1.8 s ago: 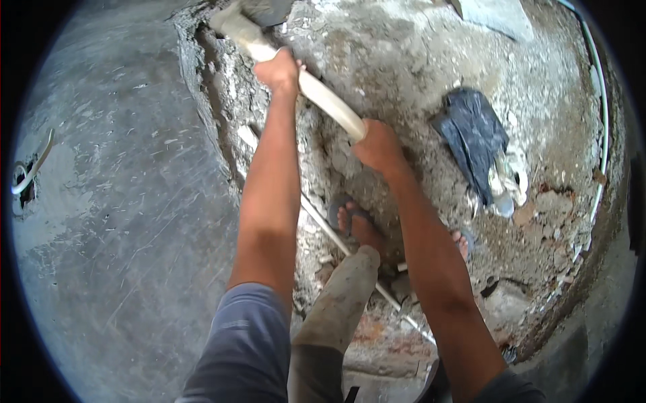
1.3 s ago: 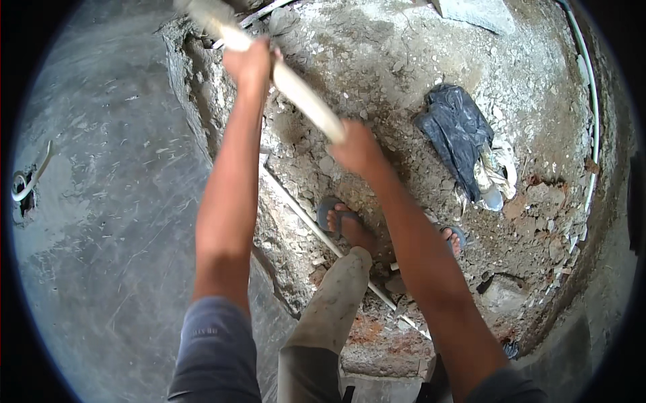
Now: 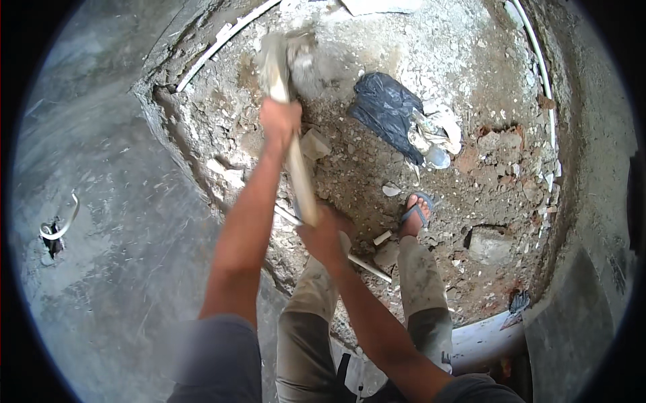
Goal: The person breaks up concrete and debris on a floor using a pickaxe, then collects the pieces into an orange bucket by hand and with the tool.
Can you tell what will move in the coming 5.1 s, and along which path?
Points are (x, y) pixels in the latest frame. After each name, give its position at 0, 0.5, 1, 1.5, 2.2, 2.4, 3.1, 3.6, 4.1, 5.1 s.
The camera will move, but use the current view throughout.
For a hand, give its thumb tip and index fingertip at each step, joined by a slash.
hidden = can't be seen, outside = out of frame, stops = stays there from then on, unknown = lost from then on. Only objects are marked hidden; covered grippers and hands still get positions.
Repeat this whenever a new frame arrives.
wooden-handled hoe (pickaxe): (288, 121) (157, 116) (284, 99) (247, 205) (256, 230) (264, 231) (290, 235) (310, 227) (308, 231) (303, 238)
black plastic bag: (386, 111) (386, 111) (386, 111) (386, 111) (386, 111) (386, 111) (399, 98) (409, 91) (412, 92) (416, 91)
flat gray concrete slab: (325, 66) (325, 66) (325, 66) (325, 66) (259, 113) (250, 117) (271, 108) stops
left hand: (288, 108)/(285, 116) (172, 75)/(170, 82) (290, 76)/(287, 80) (264, 195)/(254, 192) (273, 225)/(270, 224) (273, 221)/(269, 218) (299, 225)/(296, 225) (318, 219)/(315, 220) (317, 225)/(314, 227) (313, 227)/(311, 230)
right hand: (298, 226)/(306, 214) (299, 159)/(294, 136) (276, 196)/(280, 191) (317, 273)/(319, 262) (277, 88)/(304, 70) (289, 119)/(289, 101) (391, 80)/(380, 68) (379, 62)/(375, 48) (383, 59)/(385, 49) (381, 52)/(392, 45)

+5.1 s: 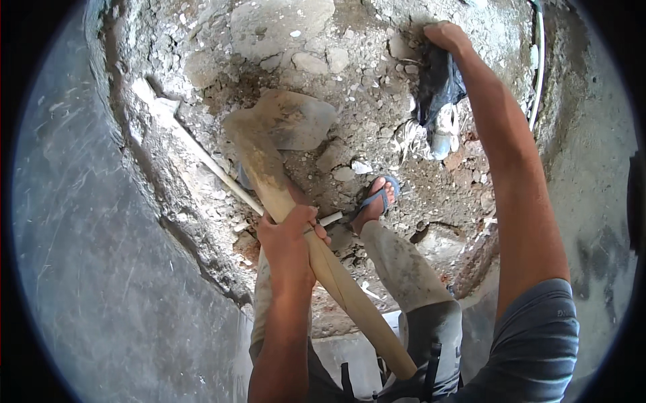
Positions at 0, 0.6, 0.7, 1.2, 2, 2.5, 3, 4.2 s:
wooden-handled hoe (pickaxe): (293, 222) (251, 84) (267, 33) (372, 175) (282, 151) (355, 257) outside hidden
black plastic bag: (440, 79) (454, 73) stops
flat gray concrete slab: (281, 24) (281, 24) (281, 24) (322, 117) (409, 233) (409, 233) (409, 233) hidden
left hand: (313, 207)/(304, 209) (276, 41)/(250, 45) outside (379, 172)/(365, 156) (296, 122)/(282, 123) (376, 268)/(367, 264) (437, 6)/(405, 8) unknown
right hand: (428, 26)/(438, 26) (284, 216)/(290, 193) (257, 146)/(267, 149) (358, 265)/(358, 260) (317, 235)/(318, 237) (364, 331)/(369, 323) (384, 145)/(389, 128) (421, 140)/(419, 116)

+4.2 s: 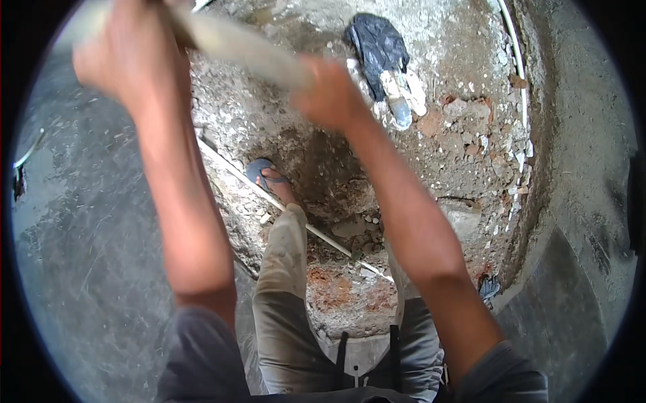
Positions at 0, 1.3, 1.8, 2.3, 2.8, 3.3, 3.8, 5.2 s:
wooden-handled hoe (pickaxe): (172, 25) (260, 154) (328, 197) outside (293, 84) (242, 46) (259, 72) (398, 244)
left hand: outside/(173, 1) (300, 171)/(296, 177) (343, 195)/(332, 190) outside (297, 74)/(287, 75) (246, 45)/(233, 46) (266, 56)/(254, 59) (304, 320)/(280, 309)
right hand: (298, 101)/(297, 88) (339, 256)/(345, 241) (346, 293)/(352, 287) (299, 75)/(300, 61) (290, 186)/(292, 186) (272, 144)/(278, 137) (278, 154)/(283, 154) (452, 326)/(450, 317)

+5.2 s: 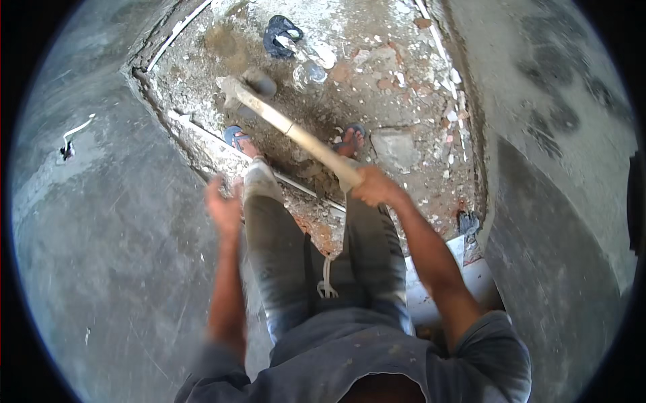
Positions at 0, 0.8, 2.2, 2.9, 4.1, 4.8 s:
wooden-handled hoe (pickaxe): (286, 126) (480, 218) (489, 245) hidden (501, 222) (494, 210)
left hand: (234, 182)/(221, 176) (157, 347)/(145, 352) (231, 356)/(227, 356) (352, 306)/(353, 303) (382, 302)/(383, 300) (423, 295)/(424, 293)
right hand: (357, 195)/(359, 191) (488, 240)/(491, 245) (495, 257)/(495, 257) (500, 260)/(501, 262) (509, 232)/(509, 235) (515, 221)/(513, 222)

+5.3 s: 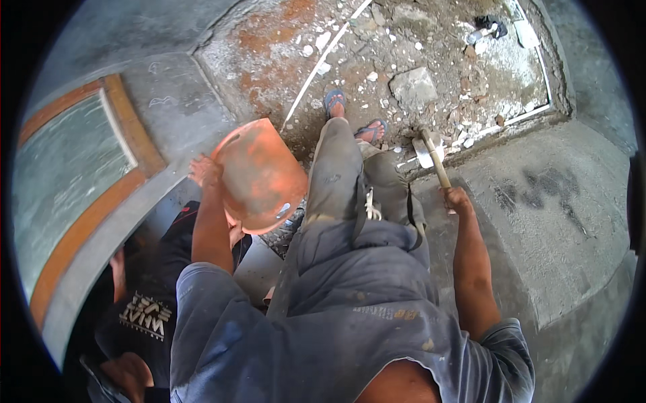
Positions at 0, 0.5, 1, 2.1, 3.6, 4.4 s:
wooden-handled hoe (pickaxe): (437, 164) (437, 147) (442, 135) (450, 138) (448, 145) hidden
orange plastic scoop bucket: (257, 176) (264, 135) (330, 70) (337, 85) stops
thick squarish concrete block: (413, 89) (413, 89) (413, 89) (420, 94) (413, 93) (381, 197)
left hand: (217, 163)/(203, 157) (202, 135)/(204, 123) (272, 72)/(272, 67) (421, 86)/(435, 89) (393, 78)/(407, 74) (360, 180)/(375, 179)
right hand: (444, 188)/(440, 192) (439, 168)/(444, 171) (454, 155)/(457, 157) (459, 159)/(464, 156) (394, 177)/(412, 179) (458, 159)/(460, 160)

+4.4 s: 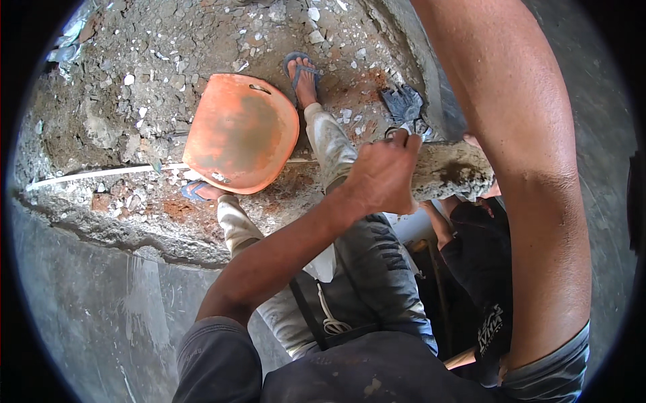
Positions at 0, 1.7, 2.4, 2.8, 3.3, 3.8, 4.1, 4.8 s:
wooden-handled hoe (pickaxe): hidden (75, 205) (131, 134) (219, 149) (110, 168) (184, 157) (236, 183) (126, 104)
left hand: (409, 195)/(406, 148) (60, 186)/(64, 186) (142, 119)/(133, 125) (223, 148)/(224, 152) (98, 148)/(100, 154) (195, 142)/(196, 147) (251, 192)/(245, 192) (133, 91)/(139, 91)
right hand: outside (122, 223)/(120, 207) (166, 174)/(170, 171) (280, 220)/(284, 216) (139, 197)/(142, 194) (229, 211)/(233, 210) (305, 249)/(307, 238) (185, 129)/(189, 113)

